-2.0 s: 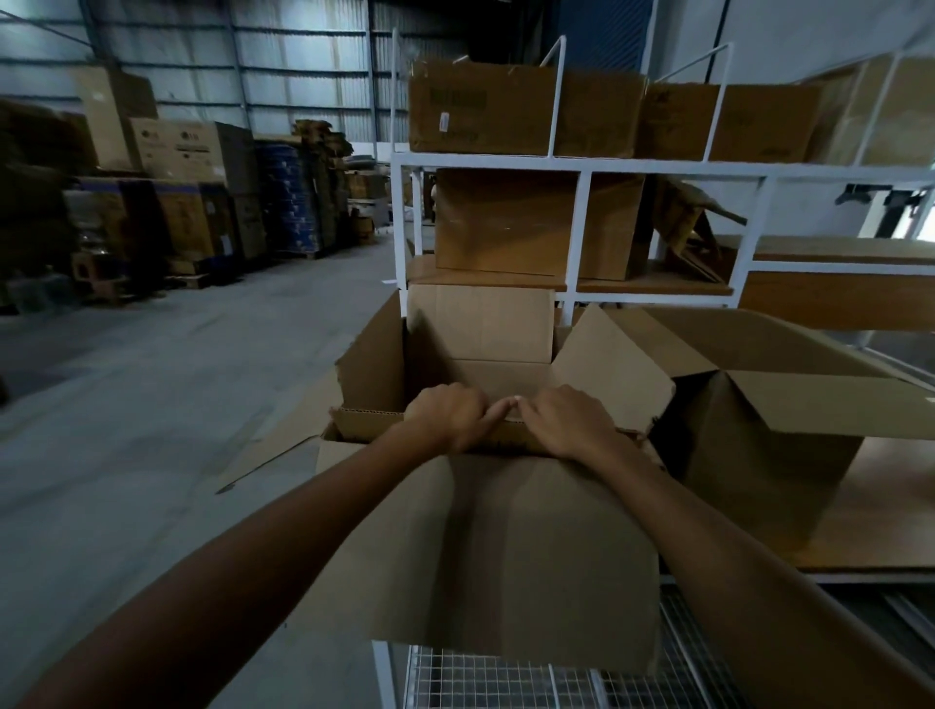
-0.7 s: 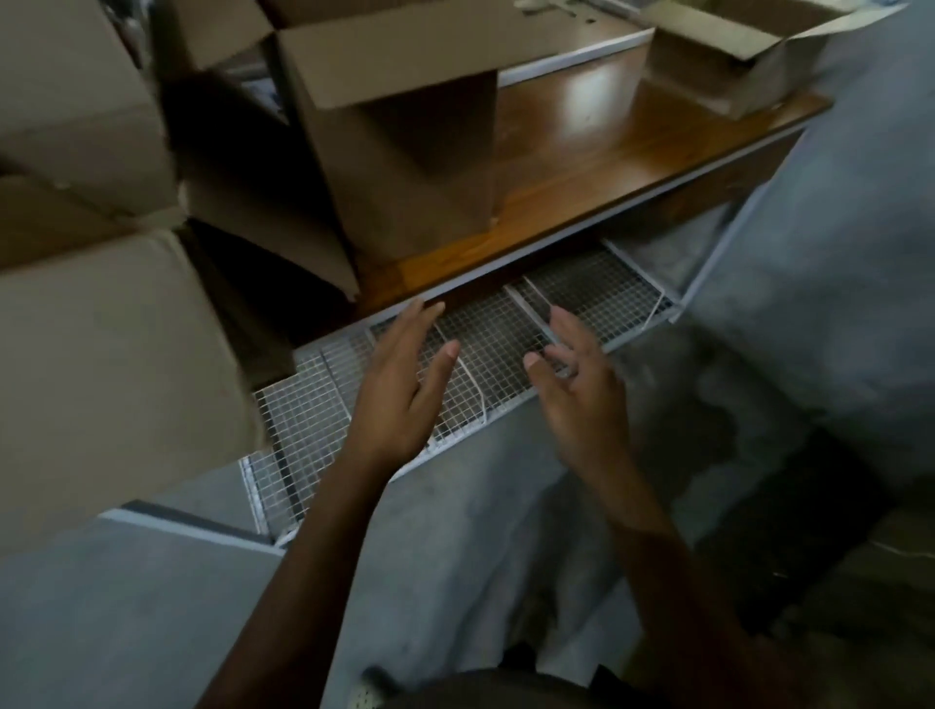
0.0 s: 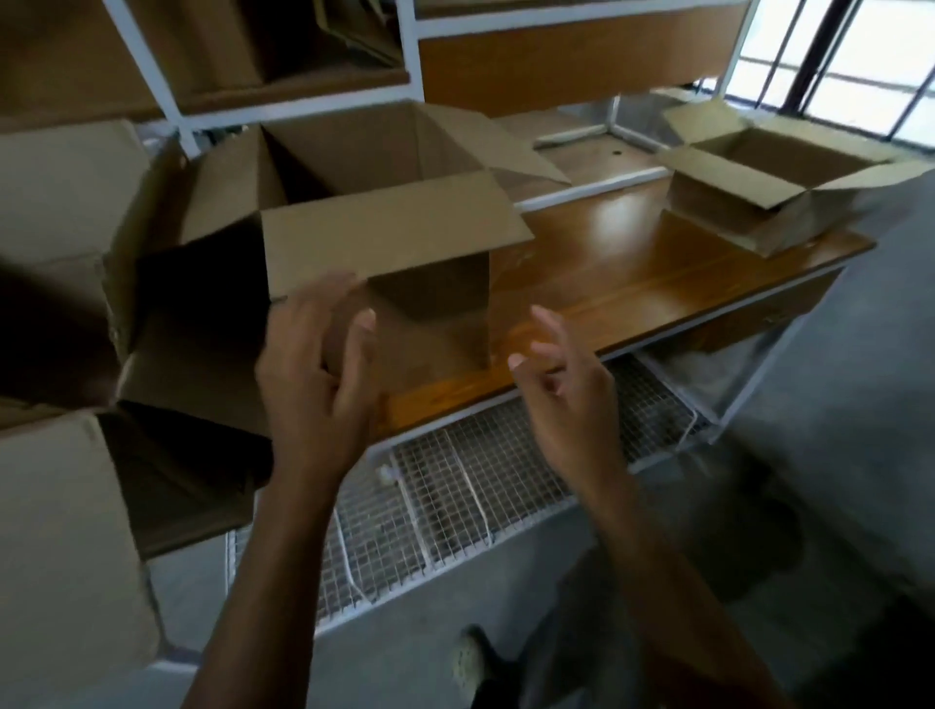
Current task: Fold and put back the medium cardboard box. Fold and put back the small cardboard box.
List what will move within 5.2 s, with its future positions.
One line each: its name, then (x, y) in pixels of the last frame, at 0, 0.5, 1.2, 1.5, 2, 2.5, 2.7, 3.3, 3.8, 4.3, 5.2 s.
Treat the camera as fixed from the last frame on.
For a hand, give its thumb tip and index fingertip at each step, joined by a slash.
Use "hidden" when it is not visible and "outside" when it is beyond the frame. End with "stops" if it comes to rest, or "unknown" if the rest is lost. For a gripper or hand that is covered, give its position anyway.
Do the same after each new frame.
medium open cardboard box: (380, 256) (390, 241) (395, 219) (431, 223) outside hidden hidden outside outside outside outside
left hand: (361, 313)/(361, 286) (307, 159)/(287, 173) (294, 176)/(267, 204) (319, 205)/(294, 221) unknown
right hand: (517, 354)/(534, 303) (484, 142)/(491, 184) (504, 196)/(497, 213) (559, 238)/(563, 264) (675, 124)/(708, 141) outside outside outside outside outside (413, 573)/(469, 486)

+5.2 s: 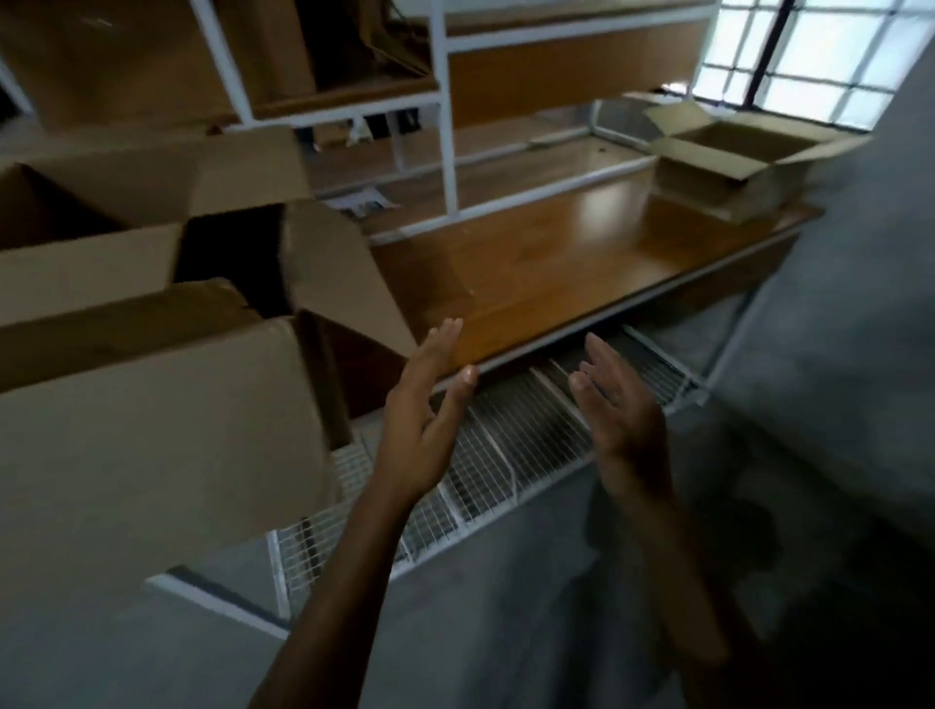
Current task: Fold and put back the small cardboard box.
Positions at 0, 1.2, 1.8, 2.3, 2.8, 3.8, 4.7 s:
small open cardboard box: (738, 161) (738, 161) (738, 161) (738, 161) (742, 176) (655, 202) outside
left hand: (471, 366)/(461, 319) (823, 178)/(803, 161) (844, 102)/(829, 94) (766, 137)/(748, 132) (739, 153)/(697, 183) (731, 212)/(690, 251) outside
right hand: (569, 374)/(591, 329) (885, 186)/(876, 188) (920, 112)/(911, 109) (840, 112)/(838, 115) (804, 158)/(826, 160) (712, 180)/(688, 194) (509, 6)/(495, 30)

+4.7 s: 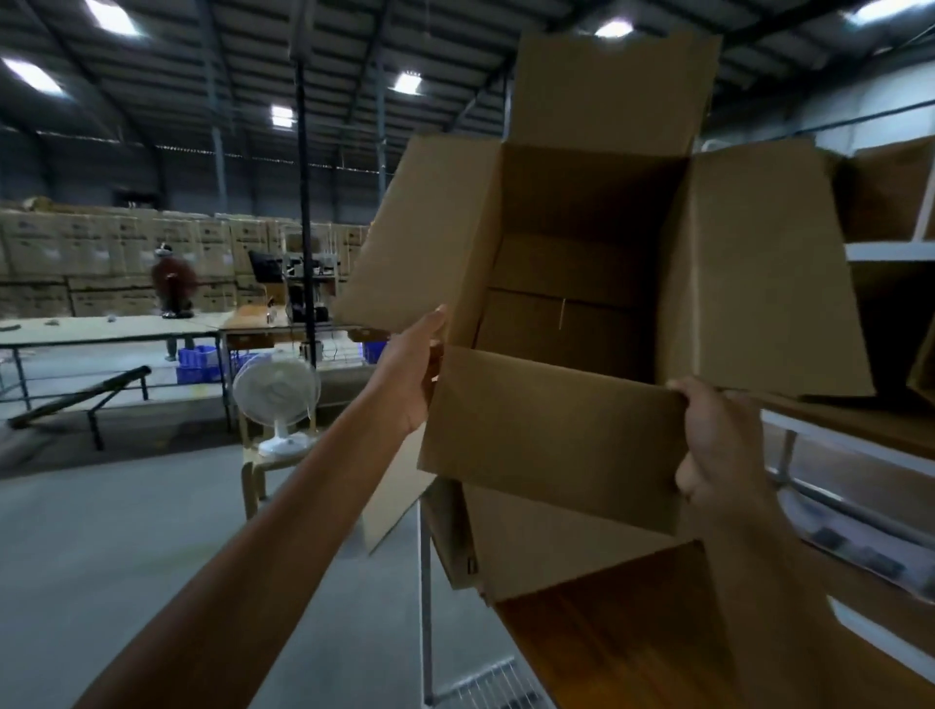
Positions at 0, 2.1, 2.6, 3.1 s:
small open cardboard box: (577, 292) (507, 346) (474, 346) (494, 374)
right hand: (670, 376)/(666, 391) (492, 350)/(497, 358) (455, 332)/(462, 336) (472, 371)/(470, 387)

